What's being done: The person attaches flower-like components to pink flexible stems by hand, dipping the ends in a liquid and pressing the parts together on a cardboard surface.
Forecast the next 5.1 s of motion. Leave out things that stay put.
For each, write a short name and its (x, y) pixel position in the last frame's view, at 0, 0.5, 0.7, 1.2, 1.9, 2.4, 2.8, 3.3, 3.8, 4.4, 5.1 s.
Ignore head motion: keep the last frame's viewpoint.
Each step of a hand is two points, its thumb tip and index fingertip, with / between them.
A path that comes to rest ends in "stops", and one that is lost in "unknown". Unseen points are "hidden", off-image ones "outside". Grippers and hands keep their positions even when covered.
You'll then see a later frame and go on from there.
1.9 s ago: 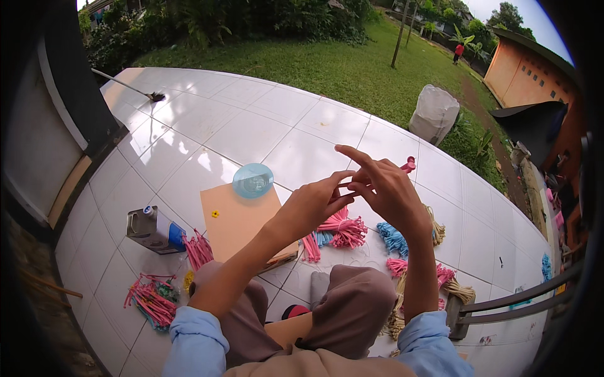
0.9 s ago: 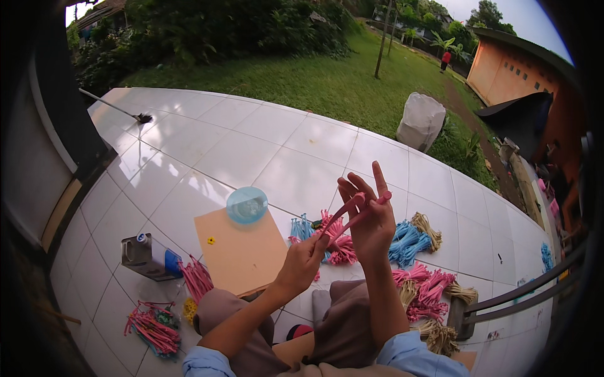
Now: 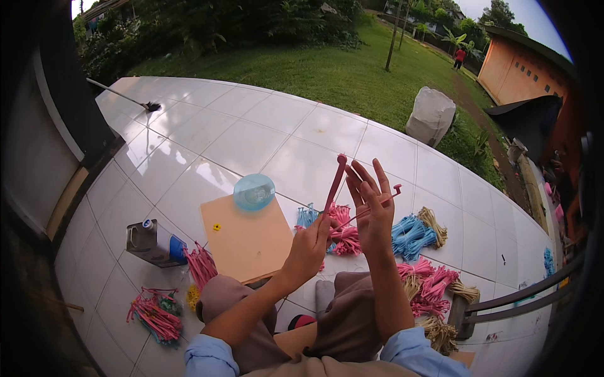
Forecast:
pink flexible stems with knobbed ends: (328, 219) (335, 189) (333, 193) (297, 213) (285, 213) (287, 216) (287, 216) (284, 218) (284, 216) (303, 213) (290, 216)
left hand: (328, 219)/(334, 223) (272, 196)/(255, 172) (265, 191)/(275, 166) (265, 224)/(266, 218) (259, 230)/(262, 222) unknown
right hand: (359, 184)/(367, 163) (334, 189)/(332, 171) (330, 193)/(333, 162) (305, 221)/(283, 197) (290, 216)/(285, 195) (294, 220)/(288, 197) (293, 227)/(288, 207) (295, 226)/(275, 221) (294, 225)/(275, 217) (317, 218)/(315, 191) (298, 147)/(296, 141)

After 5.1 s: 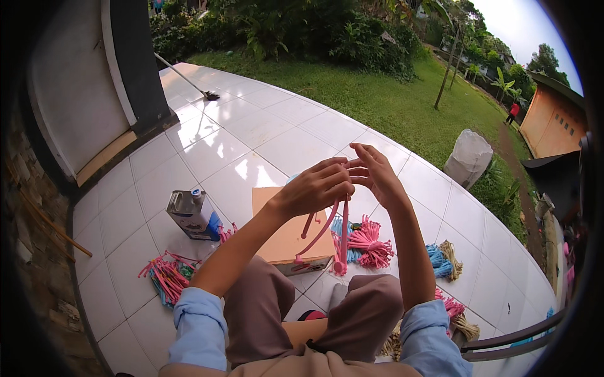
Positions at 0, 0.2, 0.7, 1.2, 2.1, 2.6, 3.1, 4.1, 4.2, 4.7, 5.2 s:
pink flexible stems with knobbed ends: (342, 204) (362, 171) (364, 208) (368, 200) (331, 221) stops
left hand: (346, 193)/(354, 188) (355, 178)/(353, 178) (332, 178)/(343, 175) (304, 186)/(304, 183) unknown
right hand: (359, 151)/(355, 148) (369, 180)/(365, 165) (373, 204)/(366, 195) (375, 190)/(378, 184) (332, 214)/(335, 207) (332, 214)/(333, 208) (331, 215)/(334, 196) (333, 208)/(318, 199) (334, 209)/(320, 199) (333, 219)/(323, 221) (334, 220)/(336, 203)

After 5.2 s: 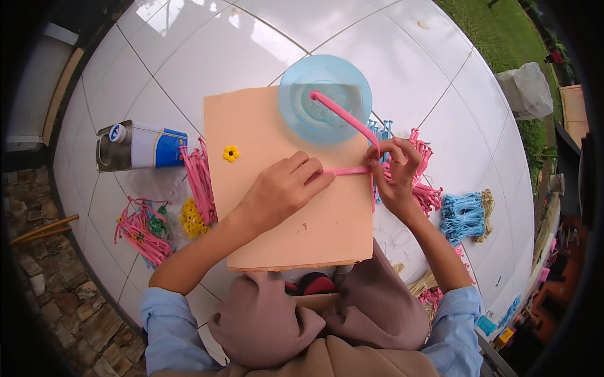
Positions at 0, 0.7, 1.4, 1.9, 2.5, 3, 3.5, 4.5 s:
pink flexible stems with knobbed ends: (369, 168) hidden (182, 184) (198, 184) hidden hidden hidden hidden
pink flexible stems with knobbed ends: hidden hidden hidden hidden hidden (358, 186) (384, 184) (463, 195)
left hand: (310, 188)/(330, 173) outside (162, 157)/(173, 157) (191, 156)/(187, 160) (437, 200)/(425, 180) (351, 207)/(355, 189) (382, 185)/(380, 179) (479, 205)/(486, 185)

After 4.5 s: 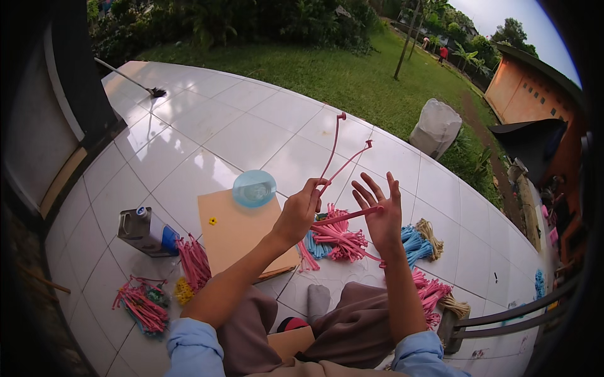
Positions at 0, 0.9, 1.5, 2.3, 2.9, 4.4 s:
pink flexible stems with knobbed ends: (319, 196) (361, 203) (328, 221) (321, 235) (304, 210) (291, 224)
left hand: (320, 192)/(327, 185) (348, 188)/(344, 172) (312, 174)/(307, 164) (297, 226)/(289, 221) (293, 209)/(286, 216) (263, 232)/(259, 229)
right hand: (394, 183)/(386, 172) (362, 201)/(357, 188) (330, 217)/(324, 218) (328, 216)/(318, 227) (305, 211)/(300, 210) (289, 210)/(290, 209)

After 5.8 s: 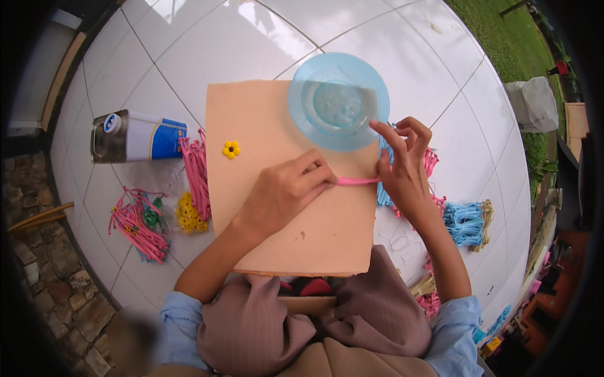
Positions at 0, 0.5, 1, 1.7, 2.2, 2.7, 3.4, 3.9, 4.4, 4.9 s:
pink flexible stems with knobbed ends: (374, 180) (376, 180) (376, 183) (535, 293) (486, 269) (518, 267) (483, 303) (451, 291) (398, 205) (372, 174)
left hand: (326, 186)/(325, 182) (326, 186)/(330, 180) (325, 184)/(326, 180) (465, 321)/outside (462, 271)/(465, 255) (508, 293)/(473, 278) (491, 304)/(498, 277) (437, 328)/(460, 338) (335, 201)/(344, 194) (307, 179)/(324, 167)
right hand: (384, 152)/(368, 128) (365, 168)/(352, 185) (383, 164)/(410, 156) unknown

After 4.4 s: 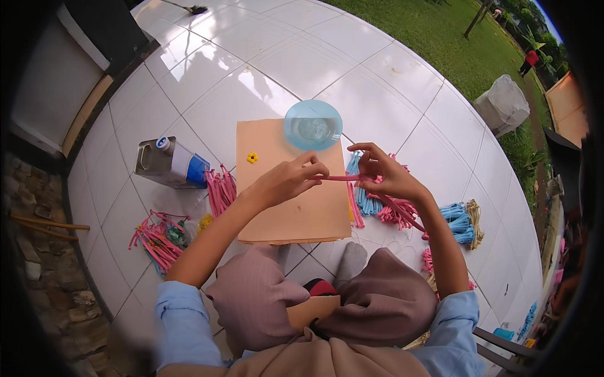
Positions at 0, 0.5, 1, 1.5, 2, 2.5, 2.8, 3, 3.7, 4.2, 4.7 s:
pink flexible stems with knobbed ends: (361, 178) (344, 169) (345, 168) (347, 168) (344, 168) (347, 167) (365, 185) (395, 178) (189, 182) (223, 189) (219, 194)
left hand: (320, 183)/(324, 175) (303, 179)/(313, 169) (304, 183)/(318, 168) (304, 183)/(317, 168) (308, 181)/(319, 167) (306, 178)/(317, 167) (328, 189)/(332, 182) (316, 173)/(318, 161) (194, 197)/(189, 165) (227, 195)/(225, 190) (190, 176)/(199, 167)
right hand: (365, 186)/(353, 155) (348, 174)/(346, 156) (348, 176)/(350, 157) (344, 186)/(351, 165) (353, 185)/(331, 168) (345, 182)/(341, 155) (370, 198)/(374, 164) (414, 192)/(419, 147) (177, 156)/(180, 129) (231, 201)/(238, 190) (225, 225)/(223, 210)

